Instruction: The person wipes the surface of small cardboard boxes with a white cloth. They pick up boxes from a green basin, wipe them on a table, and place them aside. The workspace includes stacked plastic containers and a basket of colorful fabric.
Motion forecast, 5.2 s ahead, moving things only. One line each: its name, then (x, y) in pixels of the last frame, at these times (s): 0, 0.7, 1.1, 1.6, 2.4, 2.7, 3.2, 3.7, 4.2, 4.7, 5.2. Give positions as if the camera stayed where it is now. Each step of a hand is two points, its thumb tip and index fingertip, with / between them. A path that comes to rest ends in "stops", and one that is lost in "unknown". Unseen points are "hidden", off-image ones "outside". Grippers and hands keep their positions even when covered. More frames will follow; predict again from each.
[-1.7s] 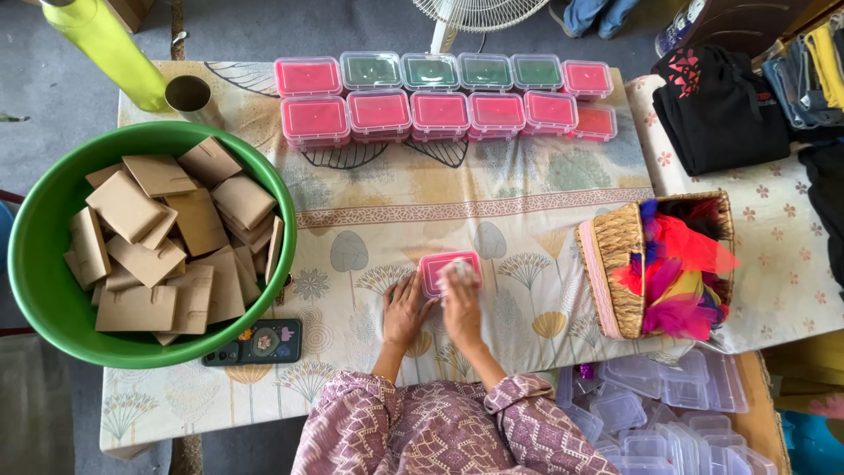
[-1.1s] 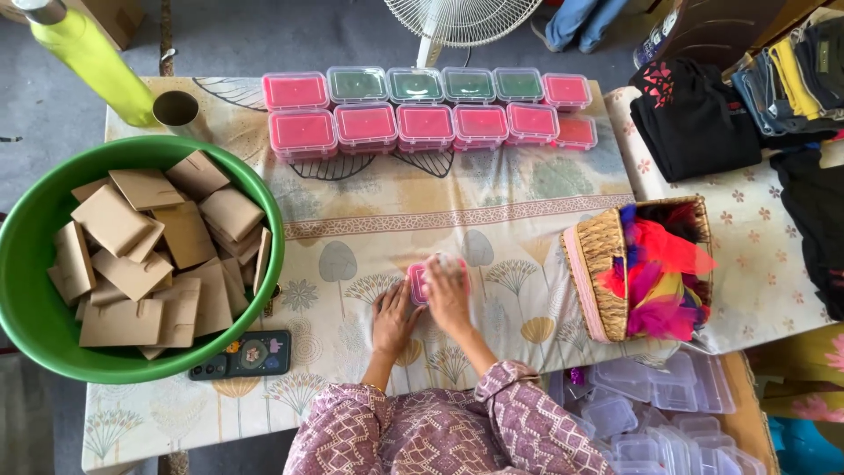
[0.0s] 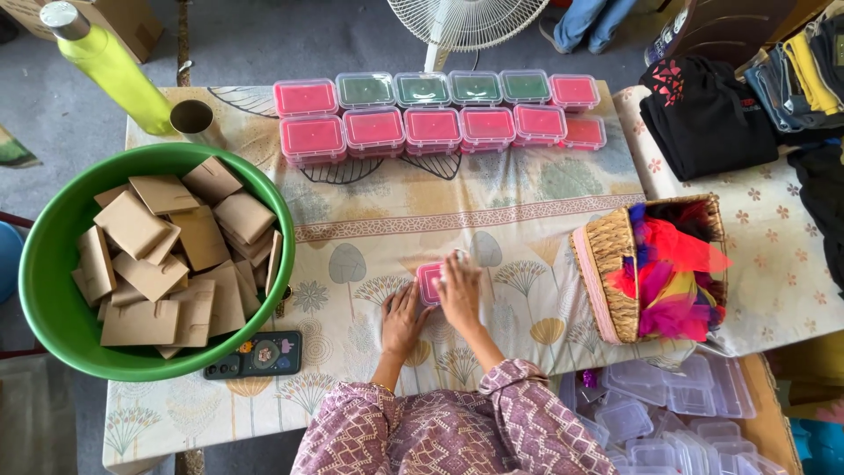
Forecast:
small white cloth: (459, 260) (442, 271) (471, 258) (451, 277) (464, 269) (428, 288) (432, 277) (436, 272) (467, 276) (453, 263) (440, 286)
right hand: (433, 279)/(448, 252) (420, 295)/(428, 265) (444, 275)/(459, 250) (428, 302)/(438, 272) (435, 287)/(455, 256) (412, 325)/(415, 283) (410, 313)/(419, 271) (410, 301)/(423, 260) (448, 294)/(455, 273) (433, 283)/(442, 255) (429, 308)/(425, 285)

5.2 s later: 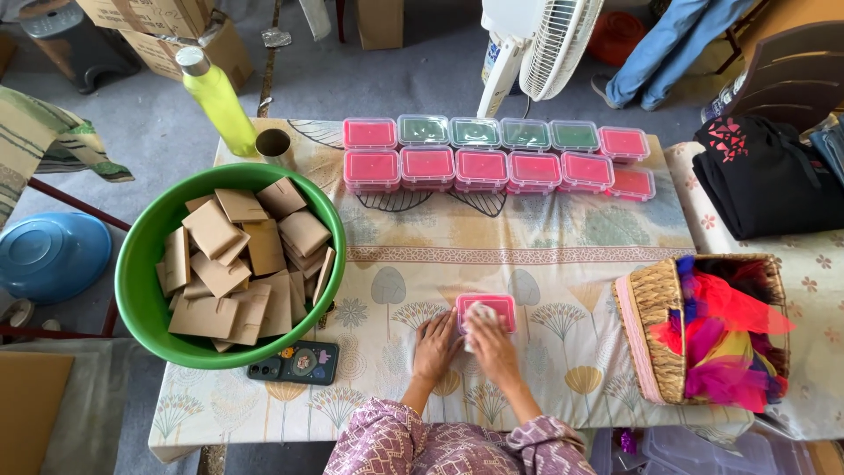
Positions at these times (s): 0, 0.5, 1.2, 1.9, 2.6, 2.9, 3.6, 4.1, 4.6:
clear plastic container with pink contents: (485, 314) (488, 313) (485, 311) (489, 312) (492, 316) (492, 316) (497, 310) (611, 207) (650, 187)
small white cloth: (480, 315) (473, 294) (477, 299) (475, 300) (589, 344) (599, 351) (606, 350) (601, 354) (603, 357)
left hand: (465, 339)/(453, 309) (464, 339)/(455, 310) (463, 339)/(452, 309) (461, 338)/(456, 313) (471, 344)/(458, 309) (480, 341)/(449, 302) (505, 338)/(516, 287) (612, 235)/(630, 193) (647, 212)/(671, 179)
right hand: (468, 336)/(465, 313) (449, 317)/(461, 288) (460, 318)/(463, 294) (453, 325)/(460, 294) (584, 351)/(585, 336) (581, 363)/(594, 347) (589, 359)/(604, 344) (577, 368)/(594, 350) (577, 369)/(594, 352)

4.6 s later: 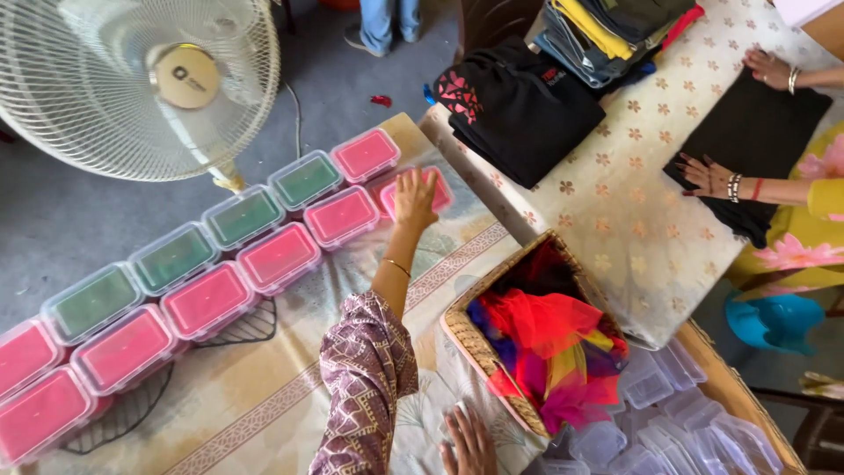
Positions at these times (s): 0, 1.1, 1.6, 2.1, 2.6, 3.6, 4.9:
clear plastic container with pink contents: (415, 195) (375, 216) stops
small white cloth: (462, 412) (448, 410) (437, 420) (435, 423) (440, 433) outside outside
left hand: (431, 216)/(432, 172) outside outside outside outside outside outside
right hand: (444, 444)/(450, 415) (439, 433)/(444, 407) (424, 436)/(432, 413) (425, 442)/(433, 414) (433, 442)/(434, 429) outside (327, 469)/(340, 457)

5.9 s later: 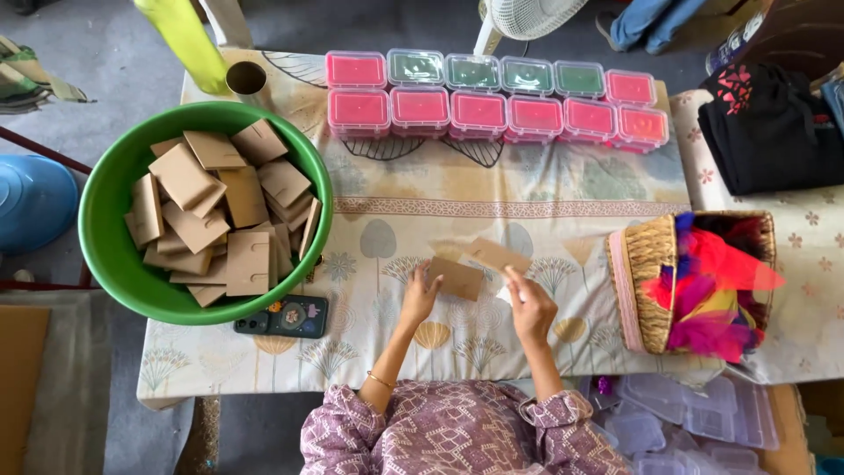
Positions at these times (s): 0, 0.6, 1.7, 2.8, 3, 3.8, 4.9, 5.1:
small white cloth: (509, 293) (476, 281) (481, 292) (474, 286) (471, 279) (436, 266) (476, 251) (490, 264)
small flat brown cardboard box: (498, 256) (457, 264) (477, 266) (491, 234) stops
small flat brown cardboard box: (455, 278) (437, 261) (431, 269) (438, 273) (416, 266) (455, 264) (465, 256) (453, 266)
left hand: (443, 279)/(427, 257) (431, 259)/(415, 237) (431, 258)/(431, 256) (425, 272)/(416, 264) (405, 269)/(396, 263) (423, 272)/(426, 270) (419, 268)/(435, 266) (425, 269)/(431, 266)
right hand: (511, 279)/(515, 266) (461, 271)/(483, 244) (476, 273)/(477, 272) (466, 267)/(466, 268) (473, 261)/(477, 254) (439, 276)/(432, 257) (469, 261)/(474, 248) (475, 267)/(480, 263)

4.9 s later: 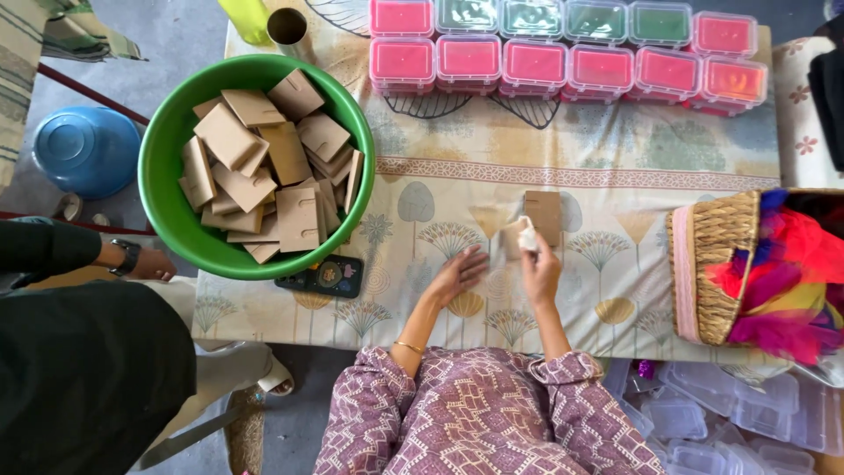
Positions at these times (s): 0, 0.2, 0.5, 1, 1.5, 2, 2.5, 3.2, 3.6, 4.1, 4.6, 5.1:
small white cloth: (527, 236) (540, 251) (510, 249) (504, 241) (491, 253) (528, 257) (496, 245) (508, 241) (507, 241) (520, 246) (537, 244) (509, 245)
small flat brown cardboard box: (514, 240) (500, 249) (486, 254) (487, 256) (484, 262) (491, 258) (480, 258) (488, 255) (487, 255) (498, 257) (495, 248) (495, 256)
right hand: (518, 247)/(525, 232) (524, 253)/(529, 249) (505, 254)/(514, 240) (493, 256)/(504, 228) (482, 272)/(503, 239) (521, 255)/(527, 248) (497, 257)/(491, 234) (482, 257)/(498, 231) (484, 262)/(508, 230) (510, 260)/(516, 246) (541, 249)/(538, 245) (509, 252)/(503, 229)

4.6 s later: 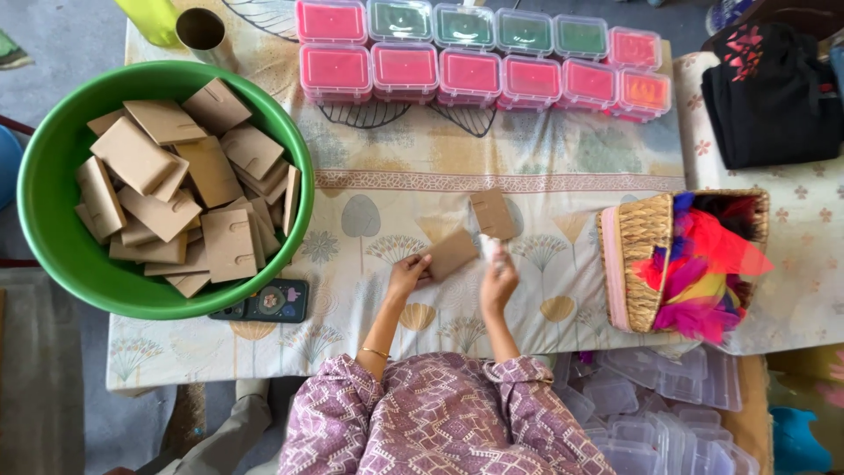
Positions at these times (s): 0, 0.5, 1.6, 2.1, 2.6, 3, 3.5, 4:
small white cloth: (491, 248) (465, 250) (494, 251) (438, 270) (439, 268) (495, 255) (460, 255) (465, 236)
right hand: (494, 253)/(492, 248) (464, 257)/(458, 236) (478, 248)/(483, 237) (431, 285)/(432, 252) (433, 292)/(440, 247) (467, 253)/(476, 245) (464, 260)/(463, 243) (445, 257)/(454, 226)

